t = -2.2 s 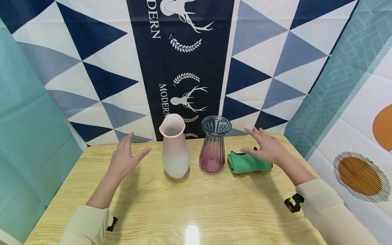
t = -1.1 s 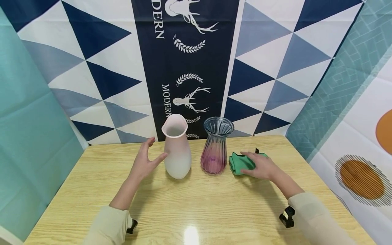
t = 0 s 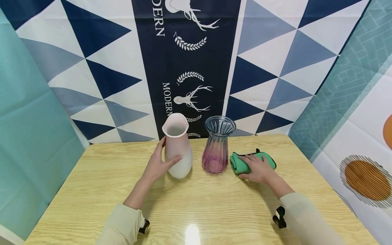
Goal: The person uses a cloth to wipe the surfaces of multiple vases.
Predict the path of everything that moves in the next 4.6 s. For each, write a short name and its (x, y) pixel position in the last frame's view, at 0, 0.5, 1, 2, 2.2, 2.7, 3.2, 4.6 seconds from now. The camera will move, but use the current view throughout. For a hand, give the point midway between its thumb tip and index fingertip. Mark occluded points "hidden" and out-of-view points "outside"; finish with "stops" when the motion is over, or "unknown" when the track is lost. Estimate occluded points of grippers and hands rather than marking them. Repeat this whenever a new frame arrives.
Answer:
green cloth: (251, 162) (251, 161) (251, 160) (253, 160) (251, 160) (245, 159) (236, 159) (198, 153)
left hand: (179, 146) (180, 145) (181, 144) (181, 137) (181, 136) (179, 135) stops
right hand: (246, 165) (244, 163) (246, 160) (256, 144) (255, 144) (247, 144) (238, 146) (203, 141)

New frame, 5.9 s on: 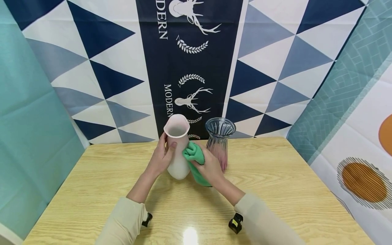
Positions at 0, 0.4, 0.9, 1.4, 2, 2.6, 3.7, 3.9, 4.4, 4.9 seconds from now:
green cloth: (197, 162) (200, 173) (199, 161) (196, 150) (197, 159) (201, 171) (196, 150) (197, 151) (198, 159) (200, 168)
right hand: (199, 151) (200, 163) (202, 151) (199, 139) (199, 147) (201, 161) (199, 137) (199, 139) (201, 147) (202, 156)

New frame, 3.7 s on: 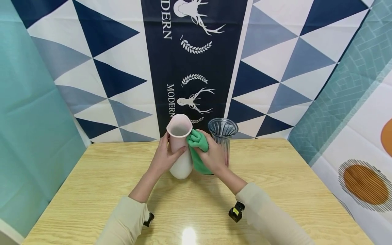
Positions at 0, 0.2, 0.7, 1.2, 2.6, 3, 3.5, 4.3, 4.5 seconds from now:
green cloth: (198, 150) (199, 151) (200, 159) (202, 168) (199, 150) (200, 155) (202, 163) (203, 166) (203, 158)
right hand: (201, 137) (202, 139) (203, 147) (204, 156) (203, 138) (202, 143) (203, 152) (206, 154) (206, 146)

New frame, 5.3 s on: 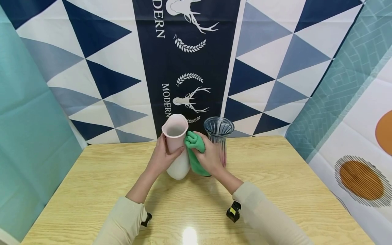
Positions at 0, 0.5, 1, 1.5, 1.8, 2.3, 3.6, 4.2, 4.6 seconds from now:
green cloth: (196, 152) (197, 160) (200, 168) (201, 170) (201, 161) (196, 149) (200, 168) (200, 164) (199, 153)
right hand: (199, 138) (200, 148) (201, 156) (203, 158) (204, 148) (198, 136) (202, 156) (203, 151) (203, 140)

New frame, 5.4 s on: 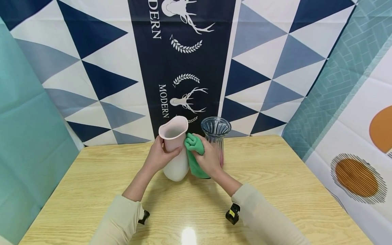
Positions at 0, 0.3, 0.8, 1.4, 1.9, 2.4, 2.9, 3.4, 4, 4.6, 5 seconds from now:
green cloth: (195, 154) (196, 160) (199, 169) (197, 161) (195, 149) (195, 151) (196, 156) (197, 162) (198, 165) (196, 154) (196, 153)
right hand: (198, 141) (199, 147) (201, 156) (201, 148) (199, 136) (198, 137) (199, 142) (200, 149) (201, 151) (199, 141) (199, 140)

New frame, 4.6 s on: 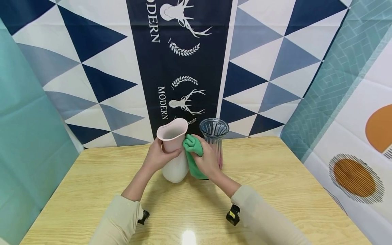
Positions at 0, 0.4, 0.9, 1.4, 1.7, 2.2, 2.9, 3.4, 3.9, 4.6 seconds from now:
green cloth: (194, 155) (194, 154) (195, 158) (198, 166) (199, 170) (198, 164) (196, 155) (197, 161) (199, 168) (199, 163)
right hand: (197, 142) (197, 141) (198, 146) (201, 153) (201, 156) (202, 151) (198, 141) (200, 148) (202, 155) (203, 151)

